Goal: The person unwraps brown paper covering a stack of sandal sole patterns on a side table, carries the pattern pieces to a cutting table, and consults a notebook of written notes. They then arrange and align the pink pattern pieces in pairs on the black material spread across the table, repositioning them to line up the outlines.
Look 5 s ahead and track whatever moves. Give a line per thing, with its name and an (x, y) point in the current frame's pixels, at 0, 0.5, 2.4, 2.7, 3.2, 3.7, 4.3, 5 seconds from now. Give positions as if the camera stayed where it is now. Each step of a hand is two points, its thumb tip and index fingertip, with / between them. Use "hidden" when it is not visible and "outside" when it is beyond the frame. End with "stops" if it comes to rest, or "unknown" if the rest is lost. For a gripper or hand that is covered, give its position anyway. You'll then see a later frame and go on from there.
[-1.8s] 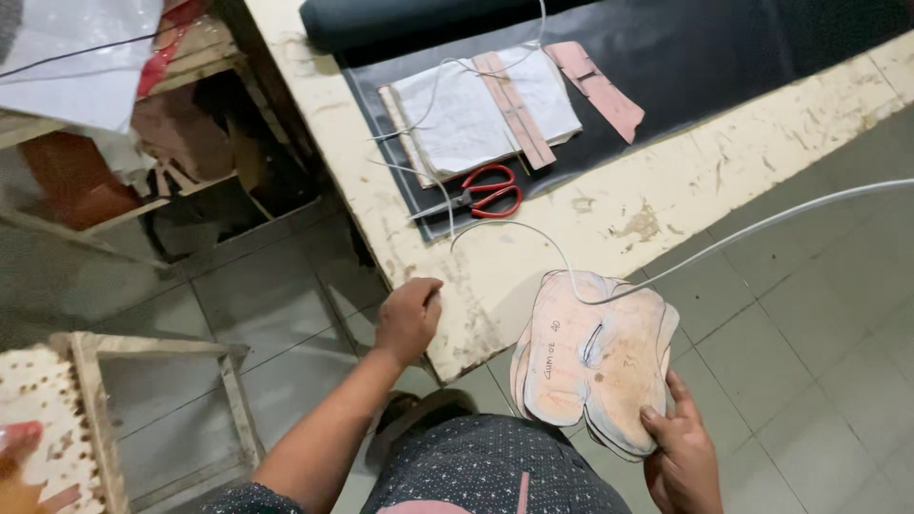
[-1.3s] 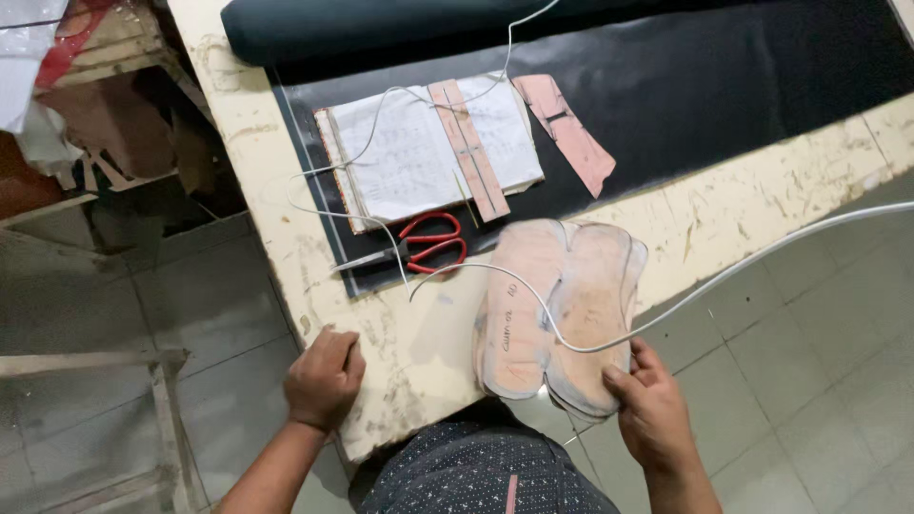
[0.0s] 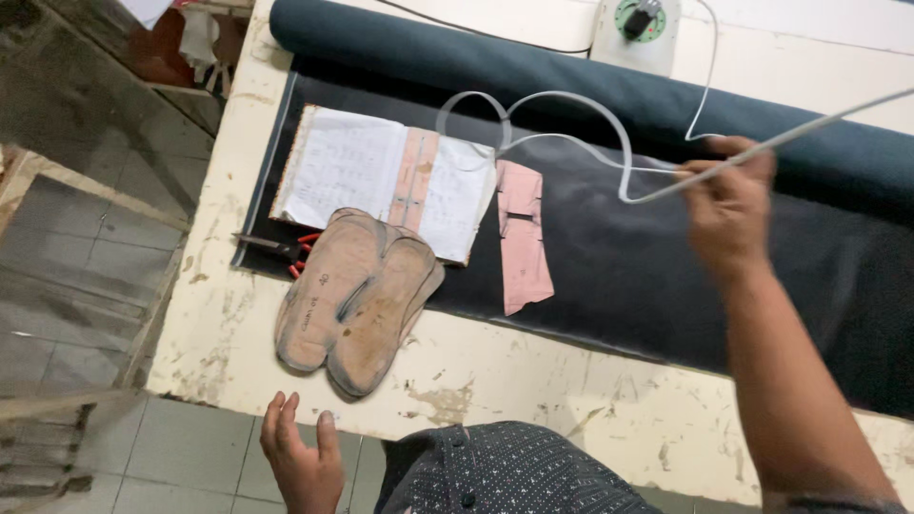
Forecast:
roll of black material: (600, 207) (600, 207) (600, 207) (600, 207) (600, 207) (540, 200) (540, 215) (535, 255)
white cable: (628, 164) (780, 224) (780, 224) (782, 258) (767, 297) stops
left hand: (328, 419)/(293, 400) (445, 393)/(419, 350) (434, 364)/(410, 328) (422, 353)/(401, 323) (328, 323)/(289, 299) (240, 245)/(237, 260) (224, 300)/(195, 302) (200, 360)/(183, 360)
right hand: (690, 181)/(692, 186) (675, 408)/(671, 400) (743, 173)/(764, 140) (736, 280)/(749, 243) (598, 364)/(598, 337) (792, 357)/(769, 347) (713, 361)/(715, 374) (654, 437)/(651, 467)

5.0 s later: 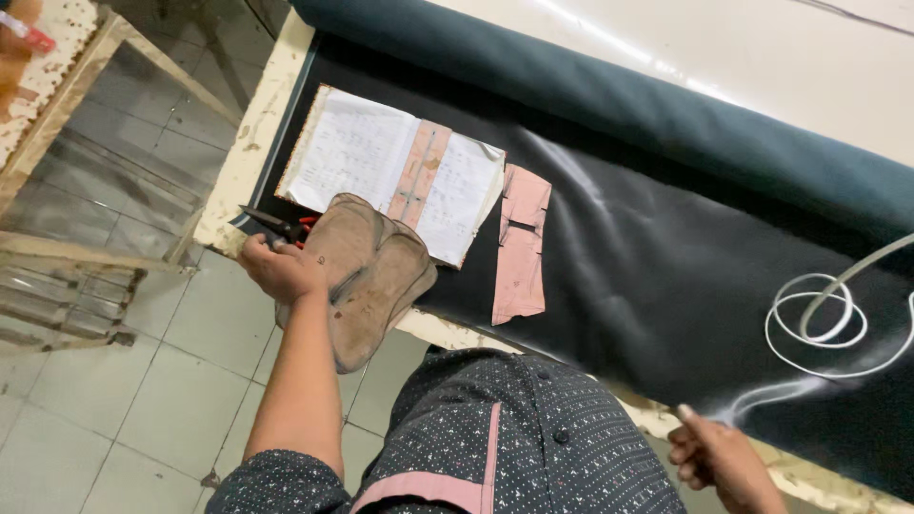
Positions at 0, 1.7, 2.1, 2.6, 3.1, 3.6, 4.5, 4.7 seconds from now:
stack of pink sole patterns marked 40: (364, 278) (364, 278) (374, 289) (372, 267) (467, 231) (517, 218) (593, 184) (593, 184)
roll of black material: (600, 214) (585, 231) (593, 181) stops
left hand: (275, 239)/(262, 234) (278, 235)/(273, 245) (330, 249)/(298, 250) (316, 268)/(319, 268) (346, 284)/(349, 273) (259, 214)/(250, 195) (296, 167)/(278, 157) (303, 172)/(290, 160)
right hand: (689, 406)/(677, 434) (645, 84)/(700, 36) (521, 279)/(509, 276) (483, 307)/(472, 287) (514, 304)/(502, 296) (506, 286)/(504, 278) (379, 258)/(377, 248) (403, 248)/(401, 246)

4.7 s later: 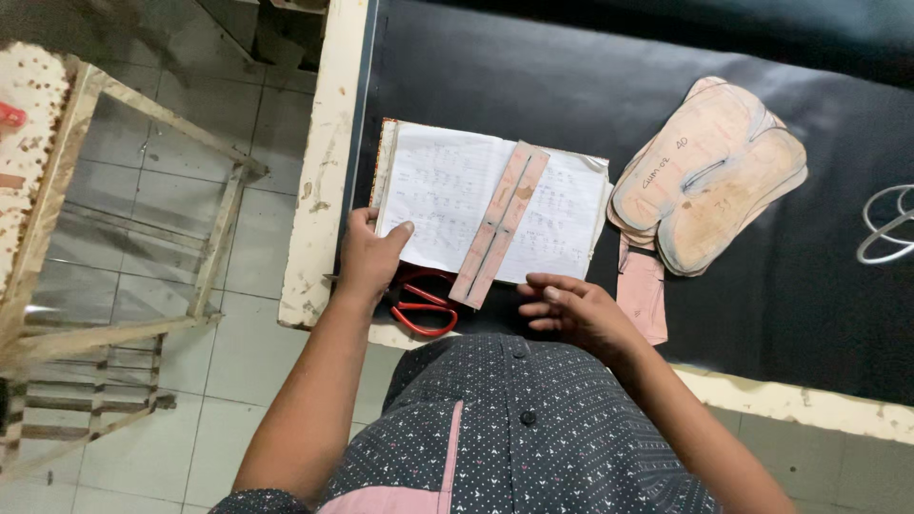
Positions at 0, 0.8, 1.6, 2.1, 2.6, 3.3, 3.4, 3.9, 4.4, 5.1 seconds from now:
narrow pink pattern strip: (498, 226) (509, 237) (443, 230) (392, 158) outside outside outside outside hidden hidden
wide pink notched pattern piece: (641, 291) (641, 291) (647, 286) (446, 196) outside outside stops
left hand: (408, 225)/(382, 211) (500, 274)/(495, 252) (447, 257)/(461, 241) (441, 266)/(440, 235) outside (402, 312)/(391, 285) (426, 342)/(415, 294) (421, 324)/(409, 292) (461, 283)/(450, 240) (461, 273)/(450, 234)
right hand: (547, 291)/(527, 283) (541, 326)/(535, 320) (666, 306)/(640, 296) (490, 277)/(490, 275) (534, 264)/(527, 262) (510, 300)/(513, 286) (514, 307)/(517, 289) (502, 302)/(500, 288) (583, 132)/(606, 73) (565, 102)/(562, 95)

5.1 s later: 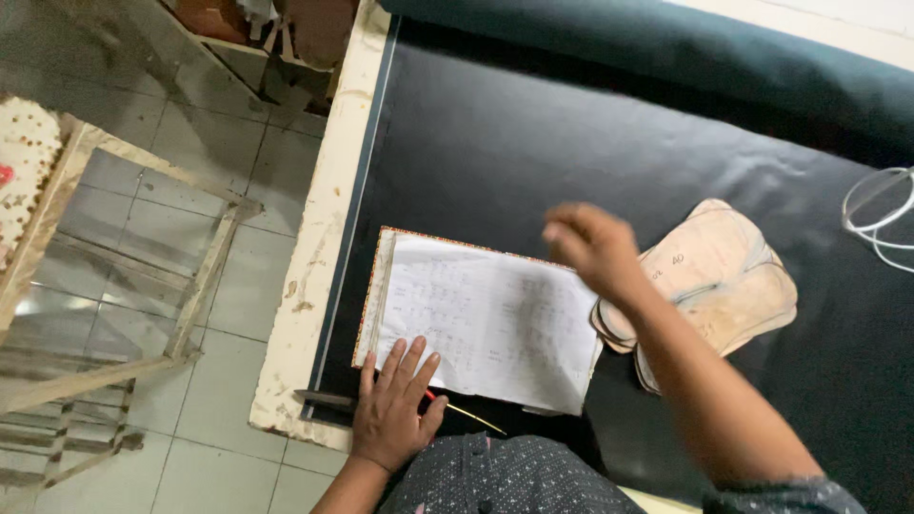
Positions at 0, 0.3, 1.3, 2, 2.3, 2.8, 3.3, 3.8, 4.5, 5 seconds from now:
open notebook: (483, 320) (483, 320) (483, 320) (483, 320) (483, 320) (483, 320) (483, 320) (478, 337) (481, 255) (491, 158)
red-handled scissors: (331, 401) (331, 401) (331, 401) (383, 470) (366, 438) (492, 193) (507, 140) (507, 140) (507, 140) hidden
thin yellow pen refill: (476, 418) (476, 418) hidden hidden hidden (656, 457) (679, 455) hidden hidden hidden
left hand: (443, 397)/(435, 355) (443, 399)/(435, 357) (365, 454)/(354, 431) (378, 461)/(378, 451) (363, 437)/(363, 423) (501, 200)/(497, 201) (514, 208)/(502, 156) (479, 319)/(457, 264) (483, 205)/(470, 197) (577, 246)/(572, 222)
right hand: (560, 235)/(558, 224) (494, 439)/(492, 406) (439, 435)/(436, 415) (500, 462)/(477, 430) (623, 456)/(616, 415) (652, 481)/(667, 436) (664, 479)/(688, 437) (683, 413)/(689, 395) (610, 416)/(611, 407) (652, 378)/(670, 368)

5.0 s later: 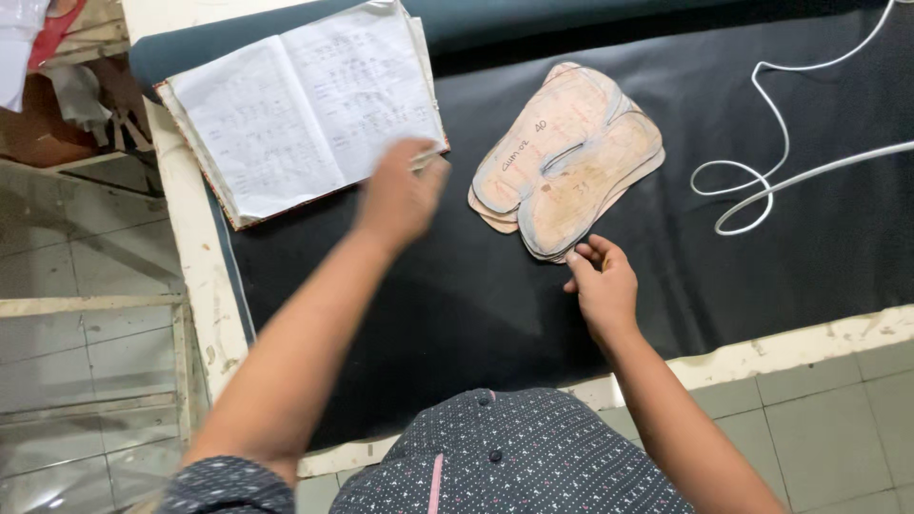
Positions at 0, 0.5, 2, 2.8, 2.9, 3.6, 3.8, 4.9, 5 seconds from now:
stack of pink sole patterns marked 40: (566, 161) (553, 166) (452, 235) (331, 112) (331, 112) hidden hidden hidden hidden
pink paired sole pattern marked 41: hidden hidden (521, 285) (476, 262) (457, 283) (460, 304) (457, 302) (376, 352) (376, 352)
left hand: (439, 170)/(427, 151) (490, 218)/(489, 203) (405, 297)/(403, 274) (366, 242)/(356, 206) (371, 273)/(355, 240) (307, 417)/(269, 403) (306, 416)/(265, 410) (300, 434)/(292, 411) (300, 434)/(292, 411)
right hand: (572, 255)/(589, 239) (583, 265)/(576, 257) (528, 341)/(509, 312) (562, 306)/(548, 289) (544, 309)/(534, 290) (533, 344)/(535, 321) (539, 345)/(543, 319) (472, 374)/(482, 354) (475, 375)/(481, 354)

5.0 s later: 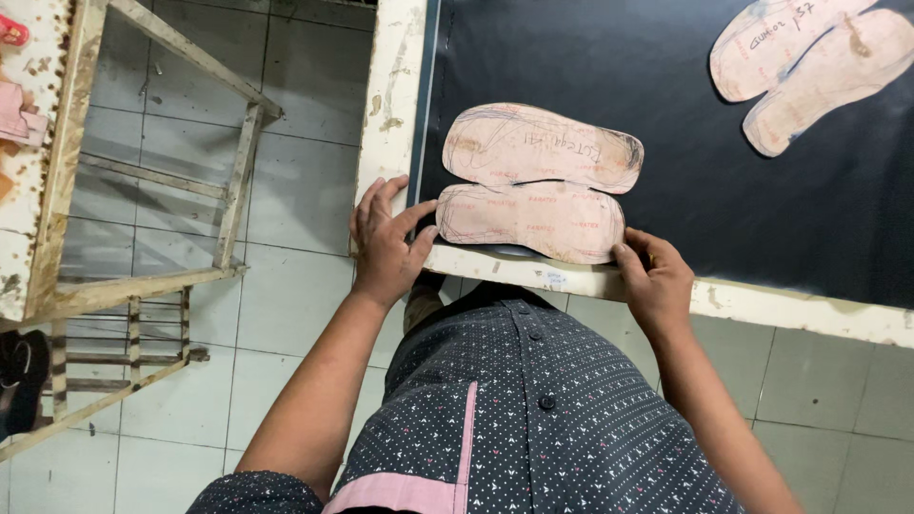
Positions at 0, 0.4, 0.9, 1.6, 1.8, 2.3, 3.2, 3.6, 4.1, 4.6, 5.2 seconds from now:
thin yellow pen refill: hidden hidden hidden hidden hidden hidden hidden (627, 231) (458, 206) hidden hidden
left hand: (433, 234)/(433, 209) (434, 234)/(422, 202) (435, 236)/(434, 212) (439, 234)/(435, 210) (438, 235)/(436, 211) (438, 231)/(420, 206) (431, 224)/(430, 198) (527, 256)/(542, 226) (530, 259)/(532, 246) (522, 255)/(533, 226) (515, 265)/(553, 225)
right hand: (620, 248)/(630, 232) (619, 261)/(631, 238) (619, 258)/(630, 234) (620, 254)/(631, 232) (621, 255)/(630, 232) (621, 254)/(630, 231) (615, 245)/(623, 223) (615, 241)/(619, 226) (454, 212)/(458, 207) (427, 206)/(429, 199) (459, 163)/(463, 159)

